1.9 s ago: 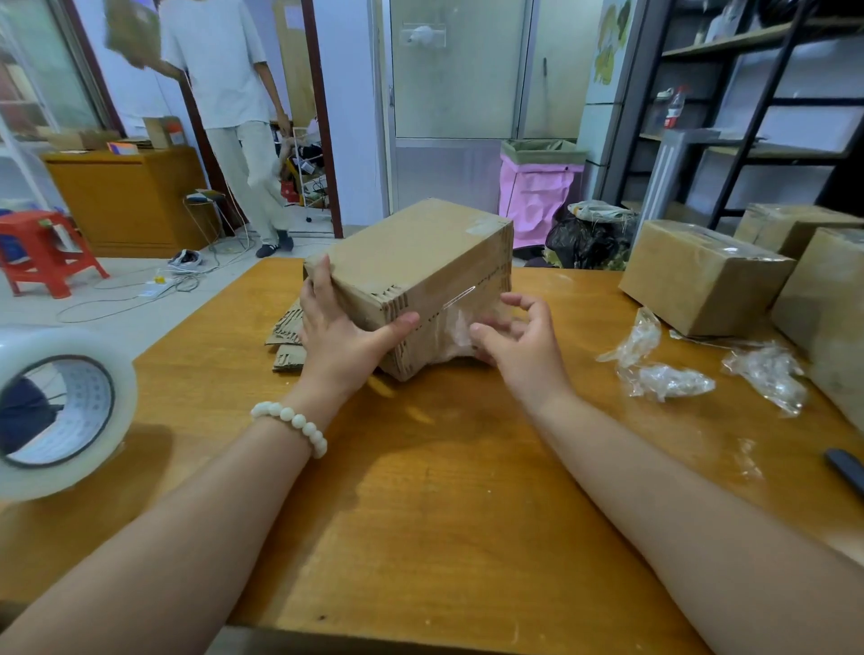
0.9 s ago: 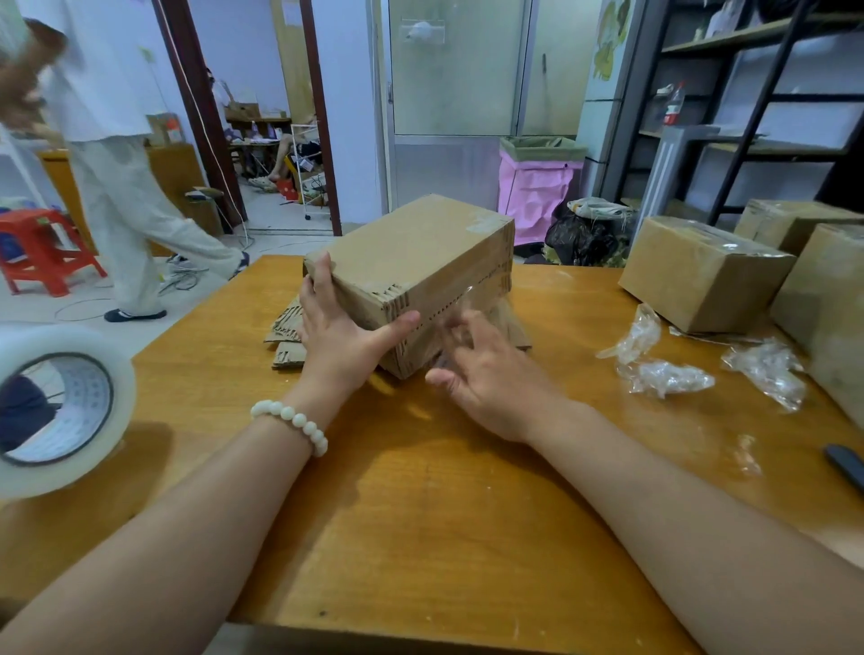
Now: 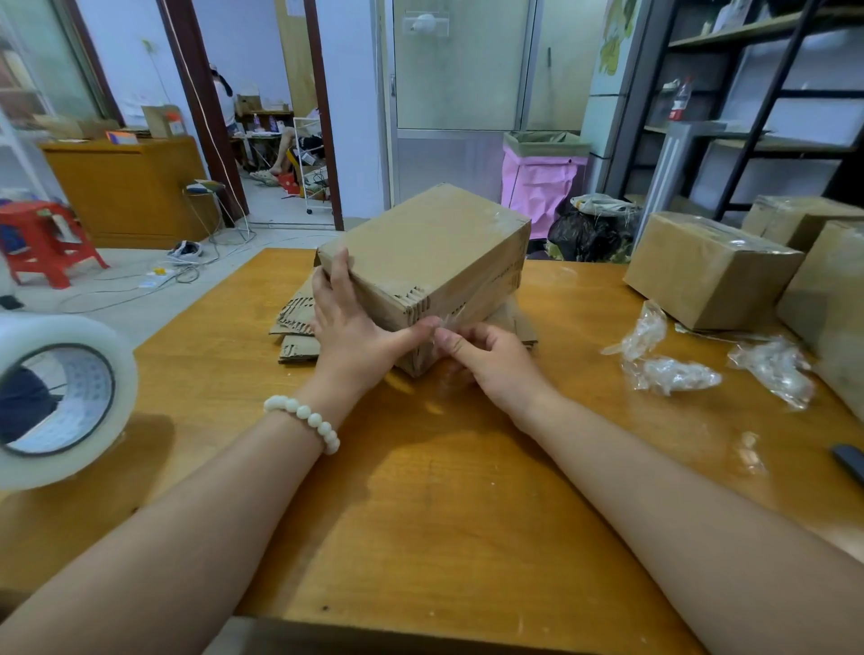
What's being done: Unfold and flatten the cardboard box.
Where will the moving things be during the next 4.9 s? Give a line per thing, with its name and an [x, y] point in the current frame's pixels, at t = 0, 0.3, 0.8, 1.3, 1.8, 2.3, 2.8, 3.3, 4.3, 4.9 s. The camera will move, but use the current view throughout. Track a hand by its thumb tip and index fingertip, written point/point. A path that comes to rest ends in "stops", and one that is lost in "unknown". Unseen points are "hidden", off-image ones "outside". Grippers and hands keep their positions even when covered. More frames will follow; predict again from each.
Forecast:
cardboard box with black printed marks: [429, 270] [431, 272] [437, 265] [442, 270] [446, 263] [435, 241] [448, 240] [433, 254] [454, 273] [436, 275]
strip of clear packing tape: [459, 321] [468, 324] [475, 299] [468, 306] [482, 289] [469, 266] [480, 276] [473, 288] [474, 324] [472, 325]
left hand: [439, 317]/[347, 249] [438, 312]/[346, 245] [423, 297]/[337, 239] [424, 296]/[346, 239] [414, 292]/[347, 240] [386, 282]/[335, 243] [383, 283]/[345, 240] [395, 283]/[340, 240] [436, 316]/[377, 248] [423, 311]/[366, 247]
right hand: [436, 327]/[434, 335] [449, 342]/[466, 350] [440, 339]/[450, 337] [442, 331]/[455, 356] [452, 337]/[478, 350] [442, 331]/[454, 348] [454, 348]/[459, 359] [480, 331]/[515, 350] [452, 335]/[482, 320] [454, 339]/[469, 319]

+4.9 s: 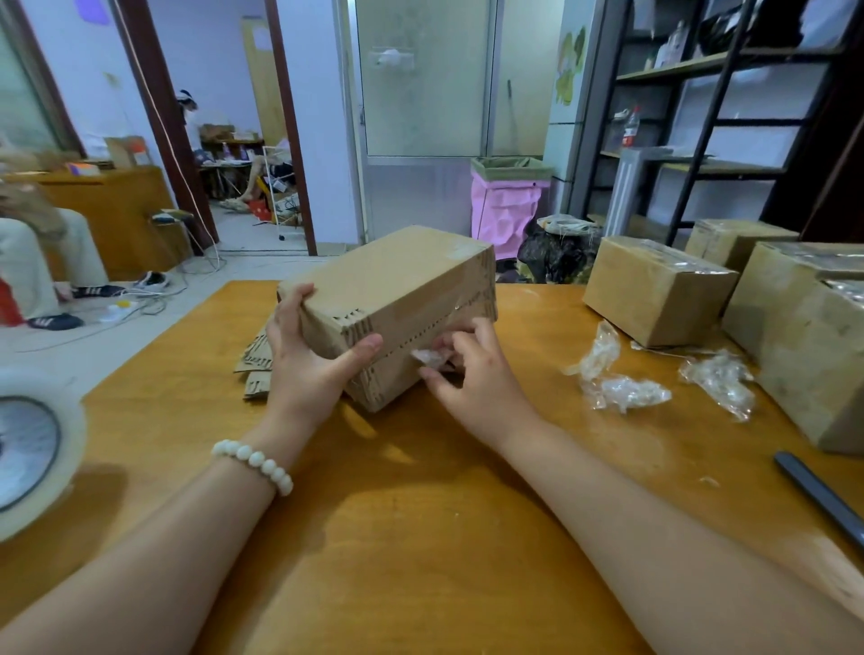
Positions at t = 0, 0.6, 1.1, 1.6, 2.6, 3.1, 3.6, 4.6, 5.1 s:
cardboard box with black printed marks: [394, 308] [403, 313] [402, 313] [415, 317] [405, 314] [409, 311] [408, 312] [395, 309] [395, 307]
strip of clear packing tape: [433, 354] [480, 330] [463, 336] [494, 329] [492, 340] [494, 341] [492, 339] [461, 353] [459, 357]
left hand: [381, 344]/[324, 282] [378, 344]/[327, 280] [381, 350]/[332, 282] [378, 358]/[341, 284] [381, 357]/[361, 333] [374, 350]/[393, 329] [378, 345]/[385, 321] [348, 338]/[353, 317] [344, 336]/[351, 317]
right hand: [417, 369]/[431, 348] [466, 336]/[474, 334] [438, 349]/[465, 333] [465, 331]/[488, 341] [494, 303]/[508, 306] [513, 305]/[508, 320] [520, 290]/[515, 295] [475, 355]/[472, 350] [458, 349]/[491, 371]

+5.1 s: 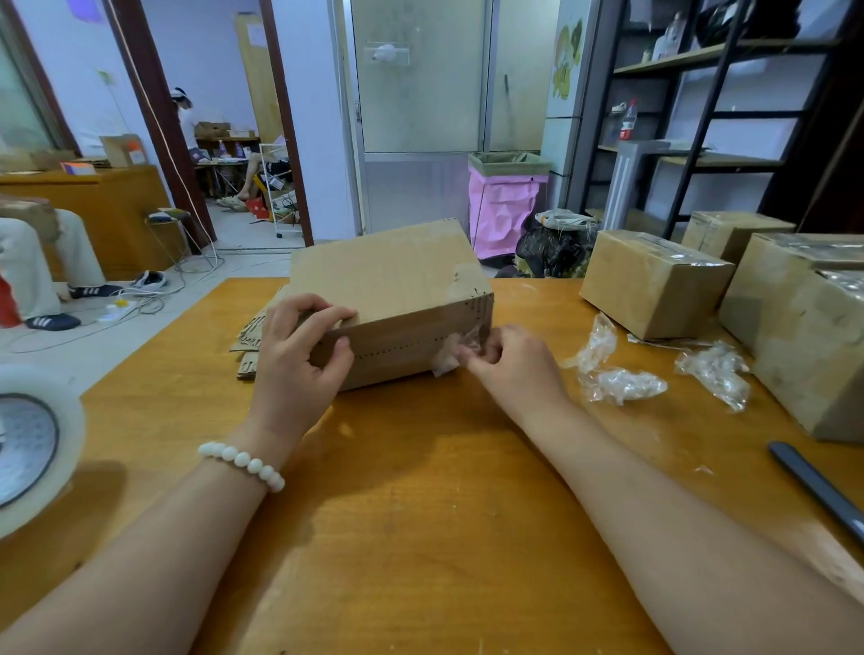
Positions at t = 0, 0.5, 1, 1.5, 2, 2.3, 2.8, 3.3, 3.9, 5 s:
cardboard box with black printed marks: [391, 301] [392, 298] [394, 299] [393, 297] [376, 298] [374, 295] [359, 285] [350, 276] [368, 289] [390, 306]
strip of clear packing tape: [456, 351] [461, 345] [455, 344] [480, 334] [479, 351] [480, 343] [486, 329] [489, 347] [486, 364] [590, 350]
left hand: [342, 331]/[348, 312] [343, 332]/[349, 311] [346, 331]/[351, 311] [326, 320]/[331, 298] [385, 368]/[341, 275] [372, 362]/[337, 275] [360, 362]/[312, 268] [360, 348]/[288, 265] [362, 363]/[320, 272] [398, 378]/[372, 285]
right hand: [456, 343]/[488, 364] [457, 352]/[471, 366] [459, 327]/[455, 344] [464, 337]/[473, 362] [490, 343]/[479, 343] [485, 336]/[470, 320] [473, 311]/[463, 296] [518, 303]/[531, 306] [488, 364]/[488, 343] [493, 296]/[510, 281]

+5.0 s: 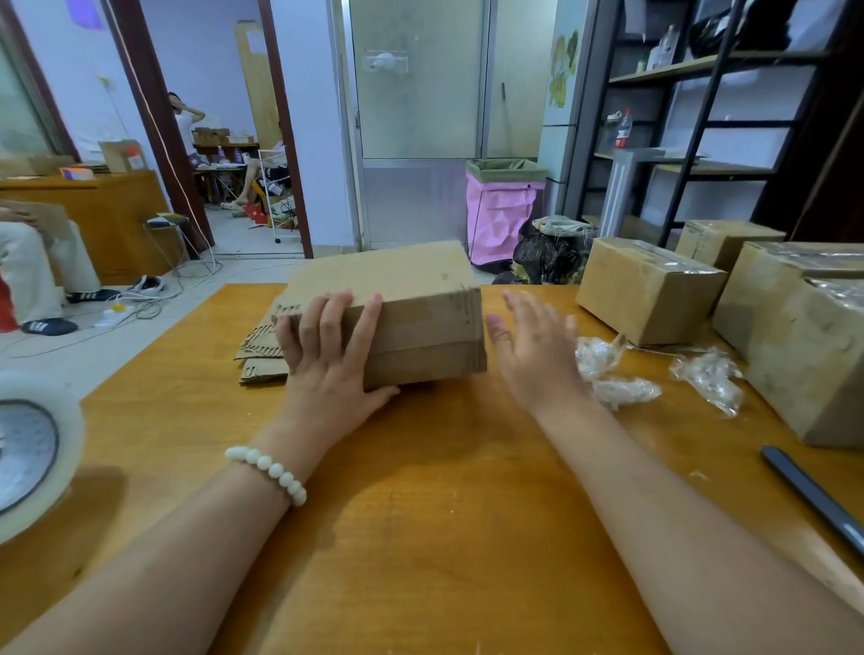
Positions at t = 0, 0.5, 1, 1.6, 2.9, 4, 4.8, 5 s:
cardboard box with black printed marks: [389, 313] [405, 315] [430, 314] [403, 323] [385, 308] [410, 317] [369, 325] [368, 323]
left hand: [396, 384]/[371, 293] [301, 306]/[313, 296] [324, 313]/[353, 330] [296, 303]/[327, 341] [365, 323]/[338, 278] [360, 352]/[358, 325] [368, 344]/[302, 275] [355, 338]/[287, 293]
right hand: [490, 304]/[506, 288] [496, 327]/[498, 327] [420, 376]/[461, 343] [435, 355]/[437, 318] [388, 407]/[387, 388] [508, 315]/[519, 287] [458, 343]/[465, 315] [451, 355]/[446, 337]

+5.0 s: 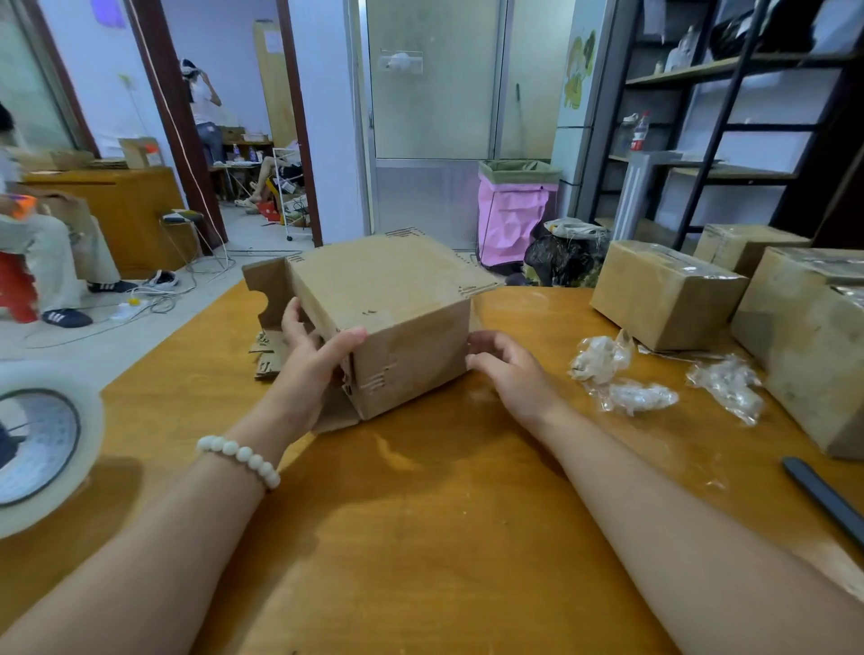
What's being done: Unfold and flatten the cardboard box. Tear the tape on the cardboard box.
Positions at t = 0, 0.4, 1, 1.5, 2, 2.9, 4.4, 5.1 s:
cardboard box with black printed marks: [383, 321] [413, 323] [408, 333] [364, 320] [368, 313] [398, 316] [412, 397] [420, 389]
stack of flattened cardboard: [267, 355] [267, 355] [267, 355] [267, 355] [267, 355] [388, 360] [396, 524] [414, 497]
left hand: [372, 336]/[304, 289] [379, 345]/[343, 290] [360, 320]/[304, 294] [331, 336]/[331, 307] [368, 336]/[352, 309] [294, 333]/[285, 357] [346, 356]/[261, 344] [357, 388]/[296, 355]
right hand: [465, 355]/[460, 337] [460, 359]/[471, 329] [462, 332]/[500, 324] [472, 338]/[520, 326] [465, 342]/[499, 322] [475, 344]/[500, 325] [534, 453]/[564, 417] [531, 447]/[562, 386]

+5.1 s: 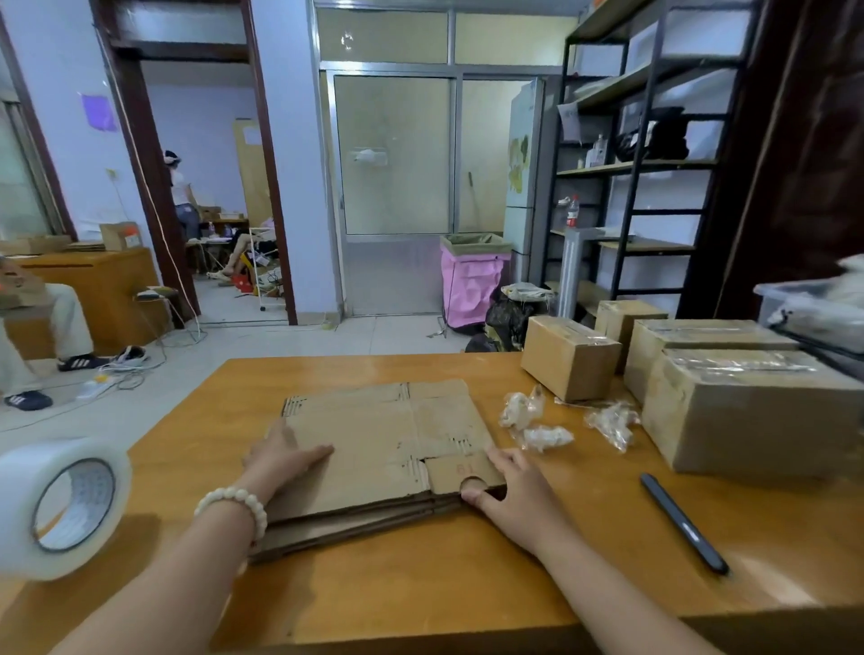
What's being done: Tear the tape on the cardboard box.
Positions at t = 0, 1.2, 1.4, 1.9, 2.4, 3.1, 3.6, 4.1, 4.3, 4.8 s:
cardboard box with black printed marks: [382, 443] [387, 473] stops
small taped cardboard box: [570, 358] [566, 352] [505, 319] [374, 401] [366, 401] [384, 399] [382, 398] [371, 407] stops
left hand: [333, 445]/[283, 422] [380, 438]/[357, 411] [380, 436]/[353, 408] [275, 392]/[318, 389] [305, 427]/[305, 400] [349, 424]/[339, 387] [338, 418]/[340, 394] [382, 439]/[291, 382] [405, 455]/[289, 387] [389, 449]/[292, 383]
right hand: [460, 479]/[485, 433] [558, 360]/[594, 353] [506, 359]/[551, 332] [427, 443]/[418, 359] [391, 396]/[400, 366] [403, 424]/[425, 378] [398, 423]/[421, 381] [407, 425]/[401, 427] [407, 427]/[402, 426] [409, 420]/[399, 431]

